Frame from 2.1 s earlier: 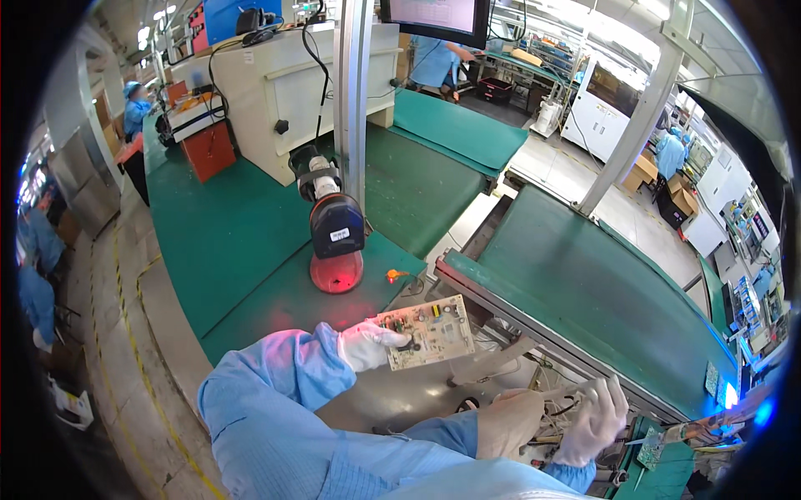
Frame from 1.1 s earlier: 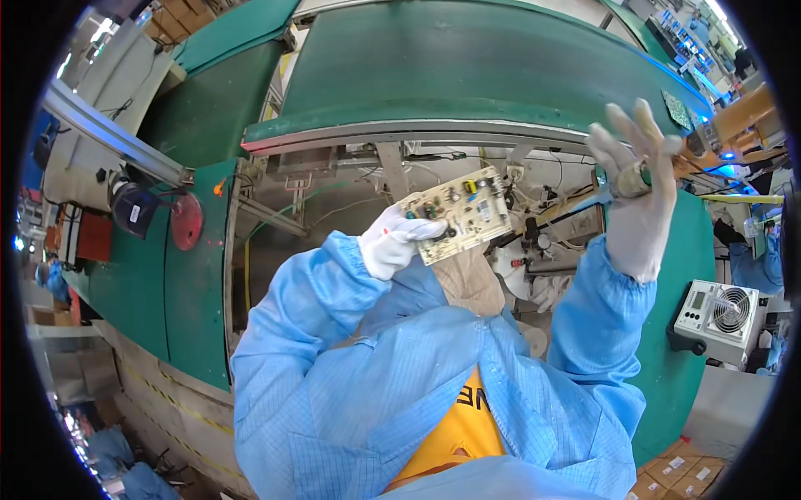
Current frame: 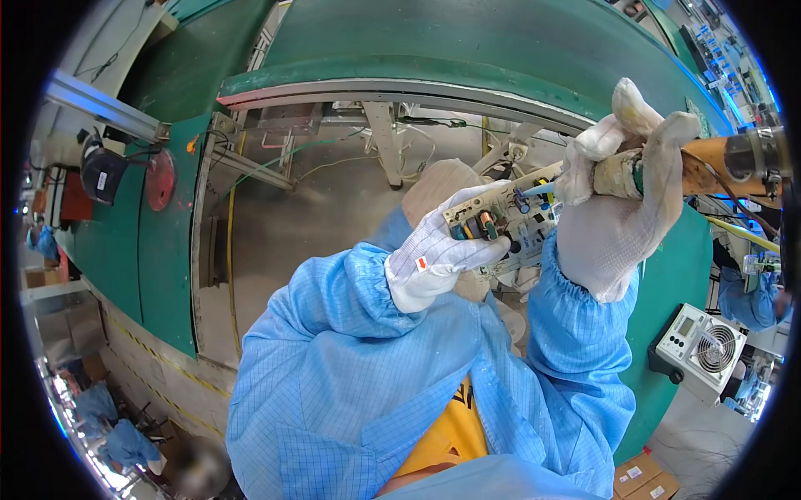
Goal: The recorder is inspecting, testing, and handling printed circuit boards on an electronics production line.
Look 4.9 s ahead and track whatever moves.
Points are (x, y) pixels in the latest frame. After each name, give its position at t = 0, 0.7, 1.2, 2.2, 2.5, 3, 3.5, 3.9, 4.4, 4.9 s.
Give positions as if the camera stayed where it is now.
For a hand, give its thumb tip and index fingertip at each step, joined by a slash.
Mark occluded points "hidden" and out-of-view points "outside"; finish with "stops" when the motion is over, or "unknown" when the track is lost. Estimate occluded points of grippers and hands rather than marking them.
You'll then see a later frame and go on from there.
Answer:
cream and green circuit board: (507, 222) (502, 217) (477, 222) (469, 222) (464, 225) (465, 223) (457, 210) (455, 210) (447, 194) (441, 194)
left hand: (500, 250)/(505, 194) (489, 241)/(496, 194) (456, 232)/(469, 196) (445, 222)/(458, 190) (440, 224)/(457, 185) (441, 218)/(454, 192) (417, 196)/(430, 188) (419, 199)/(431, 191) (424, 207)/(429, 187) (414, 212)/(435, 178)
right hand: (605, 136)/(612, 91) (634, 155)/(636, 88) (631, 124)/(623, 80) (654, 136)/(620, 85) (654, 138)/(625, 89) (647, 132)/(623, 90) (646, 148)/(634, 109) (637, 141)/(630, 106) (637, 140)/(641, 111) (664, 156)/(642, 118)

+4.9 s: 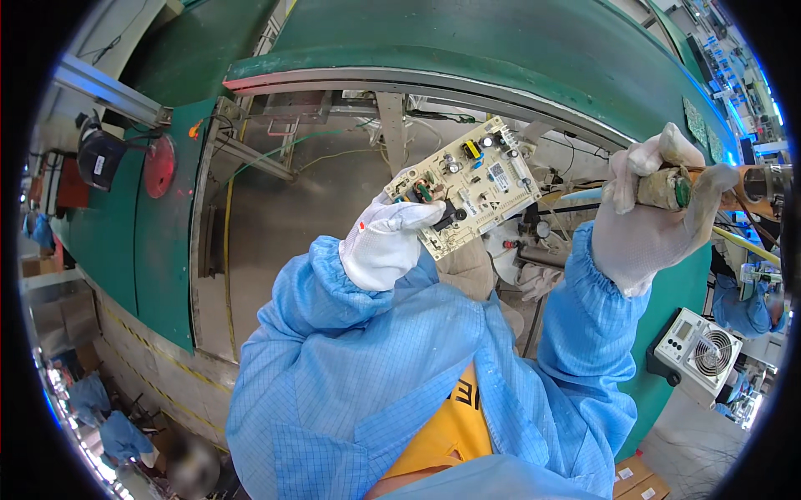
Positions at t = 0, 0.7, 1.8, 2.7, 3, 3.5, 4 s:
cream and green circuit board: (463, 187) (312, 88) (178, 60) stops
cream and green circuit board: hidden (639, 205) hidden (630, 210) (639, 215) (638, 194) (586, 174)
left hand: (433, 205)/(454, 171) (295, 107)/(316, 78) (344, 13)/outside (593, 186)/(621, 177) (616, 244)/(641, 207) (622, 203)/(653, 192) (551, 172)/(565, 153)
right hand: (686, 164)/(665, 127) (734, 246)/(708, 175) (623, 227)/(645, 221) (653, 236)/(663, 241) (664, 238)/(675, 242) (678, 229)/(679, 223) (658, 208)/(643, 194)

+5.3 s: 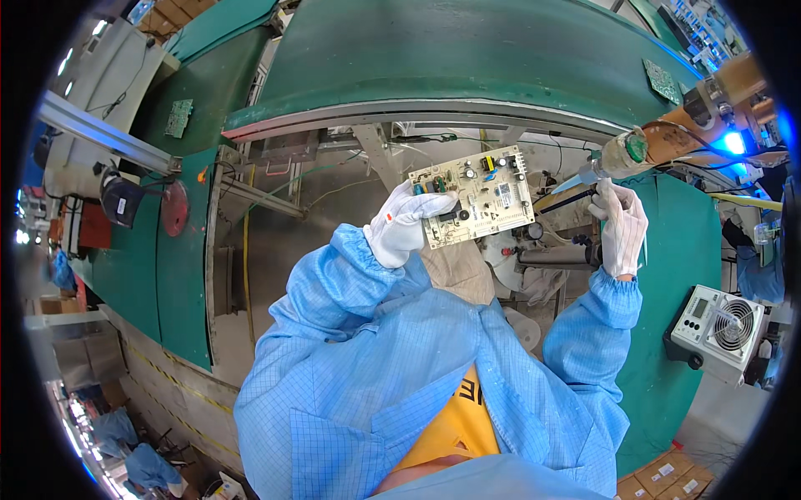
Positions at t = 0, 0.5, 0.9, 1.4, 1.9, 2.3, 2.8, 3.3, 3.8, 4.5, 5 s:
cream and green circuit board: (473, 196) (474, 196) (361, 201) (189, 246) (177, 244) (182, 246) (179, 245) (172, 234) (182, 224) (262, 219) (313, 237)
left hand: (441, 210)/(449, 192) (456, 216)/(464, 193) (345, 213)/(353, 175) (179, 258)/(184, 238) (168, 255)/(174, 241) (171, 257)/(176, 242) (169, 253)/(175, 238) (161, 246)/(164, 233) (166, 239)/(170, 225) (256, 226)/(266, 202) (302, 255)/(316, 243)
right hand: (608, 186)/(603, 187) (689, 208)/(649, 118) (684, 145)/(629, 93) (653, 90)/(611, 56) (645, 69)/(598, 44) (650, 75)/(604, 49) (650, 72)/(600, 45) (646, 78)/(594, 55) (649, 78)/(601, 57) (640, 48)/(621, 31) (613, 21)/(592, 1)

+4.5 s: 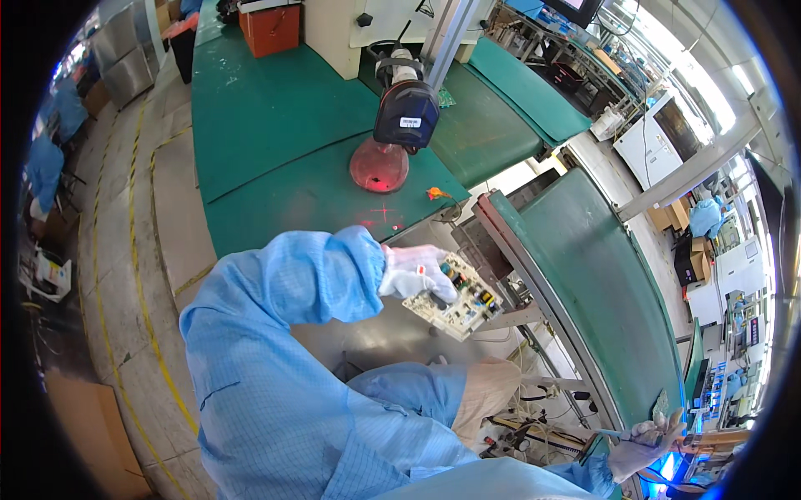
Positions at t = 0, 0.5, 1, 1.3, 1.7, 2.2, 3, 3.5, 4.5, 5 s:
cream and green circuit board: (453, 296) (446, 336) (444, 302) (516, 348) (561, 429) (556, 432) (553, 429) (564, 432) (547, 425) (551, 415)
left hand: (451, 299)/(463, 287) (423, 335)/(442, 341) (443, 313)/(458, 297) (491, 353)/(502, 350) (556, 436)/(559, 424) (550, 441)/(553, 426) (536, 441)/(555, 424) (557, 431)/(570, 421) (543, 409)/(546, 406) (546, 398)/(547, 398)
right hand: (683, 424)/(682, 407) (686, 409)/(688, 389) (685, 401)/(688, 375) (684, 405)/(685, 370) (665, 434)/(669, 402) (659, 427)/(657, 404) (653, 425)/(667, 410) (658, 430)/(655, 401) (668, 444)/(662, 414) (661, 442)/(659, 414)

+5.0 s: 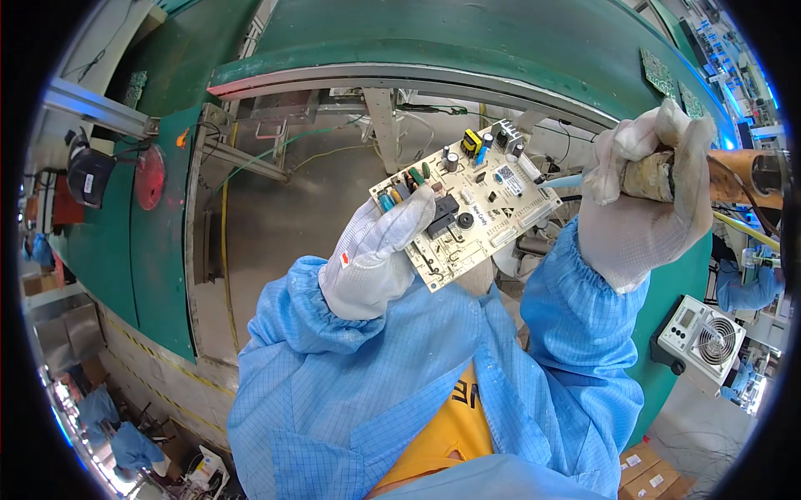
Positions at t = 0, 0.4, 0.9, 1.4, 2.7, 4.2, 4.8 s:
cream and green circuit board: (467, 205) (465, 201) (410, 177) (318, 181) (177, 213) (214, 221) (172, 58)
left hand: (425, 194)/(440, 185) (415, 206)/(428, 184) (381, 217)/(390, 188) (321, 232)/(317, 201) (184, 248)/(175, 230) (187, 251)/(179, 227) (180, 65)/(161, 70)
right hand: (710, 163)/(659, 95) (732, 179)/(670, 92) (649, 205)/(615, 157) (349, 166)/(334, 160) (182, 182)/(181, 182) (242, 170)/(252, 184) (371, 190)/(370, 200)

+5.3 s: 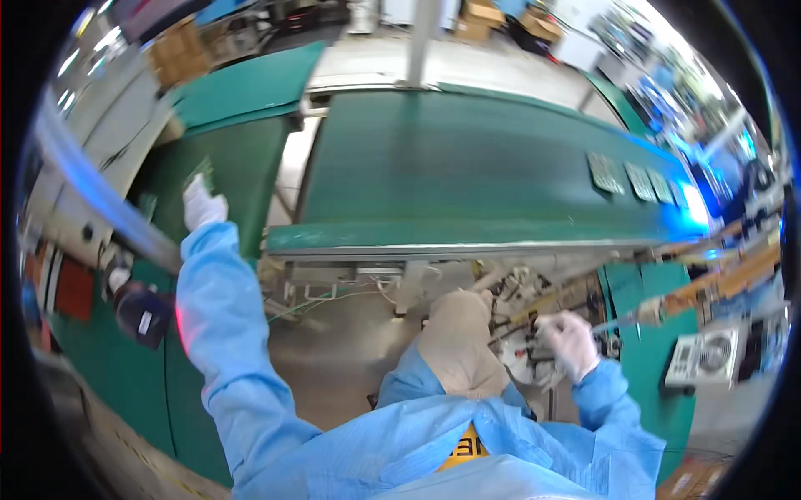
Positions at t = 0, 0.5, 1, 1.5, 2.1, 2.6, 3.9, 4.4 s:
cream and green circuit board: (605, 172) (605, 172) (583, 177) (483, 192) (229, 361) (207, 370) (297, 377) (353, 379)
left hand: (216, 196)/(198, 176) (345, 185)/(348, 151) (527, 225)/(539, 181) (480, 190)/(477, 175) (229, 367)/(215, 340) (202, 373)/(195, 352) (300, 378)/(295, 338) (358, 374)/(369, 369)
right hand: (545, 327)/(544, 326) (629, 218)/(626, 194) (591, 188)/(593, 191) (685, 195)/(650, 165) (672, 259)/(658, 215) (674, 240)/(651, 205) (673, 248)/(646, 215) (672, 247)/(648, 215)

